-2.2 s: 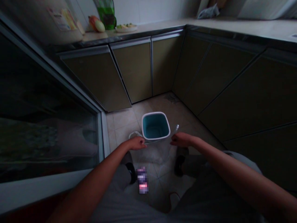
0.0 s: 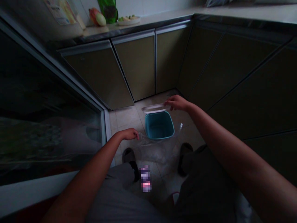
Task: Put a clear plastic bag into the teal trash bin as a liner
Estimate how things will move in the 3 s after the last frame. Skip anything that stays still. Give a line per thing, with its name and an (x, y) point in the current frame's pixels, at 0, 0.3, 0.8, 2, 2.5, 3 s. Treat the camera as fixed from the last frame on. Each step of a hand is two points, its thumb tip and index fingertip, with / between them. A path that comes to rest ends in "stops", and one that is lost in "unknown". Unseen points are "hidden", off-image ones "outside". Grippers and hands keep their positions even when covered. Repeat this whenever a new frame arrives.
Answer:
clear plastic bag: (156, 151) (156, 151) (156, 151) (151, 122) (162, 127) (172, 131)
white hinged bin rim: (156, 108) (155, 100) stops
left hand: (135, 138)/(138, 140) (136, 140)/(140, 143) (137, 143)/(141, 146) unknown
right hand: (166, 104)/(165, 106) (165, 101)/(164, 94) (166, 109)/(166, 107) outside unknown

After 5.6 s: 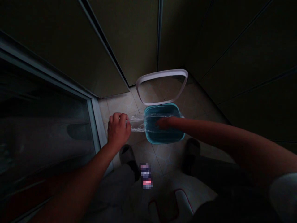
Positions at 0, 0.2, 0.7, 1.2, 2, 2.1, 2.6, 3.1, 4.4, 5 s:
clear plastic bag: (153, 123) (162, 124) (163, 122) (162, 121) (162, 120) (163, 119) (164, 121) (163, 123) (161, 126) (161, 124)
left hand: (128, 122)/(129, 119) (143, 130)/(148, 131) (143, 131)/(146, 111) (141, 111)/(141, 114) (141, 123)/(141, 123) (139, 123)/(137, 121) (143, 130)/(143, 130) (141, 138)/(142, 140) (138, 119)/(140, 113) (141, 111)/(141, 113)
right hand: (162, 127)/(157, 126) (174, 123)/(167, 120) (185, 114)/(178, 108) (180, 103)/(178, 106) (179, 118)/(179, 120) (182, 118)/(181, 119) (184, 126)/(183, 122) (187, 131)/(186, 132) (186, 118)/(184, 118) (183, 108)/(182, 110)

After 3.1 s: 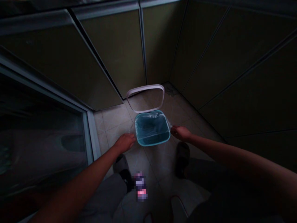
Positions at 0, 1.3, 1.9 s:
left hand: (133, 142)/(134, 144) (130, 126)/(132, 120) (133, 119)/(133, 120)
right hand: (172, 132)/(172, 133) (171, 122)/(170, 122) (168, 113)/(167, 115)

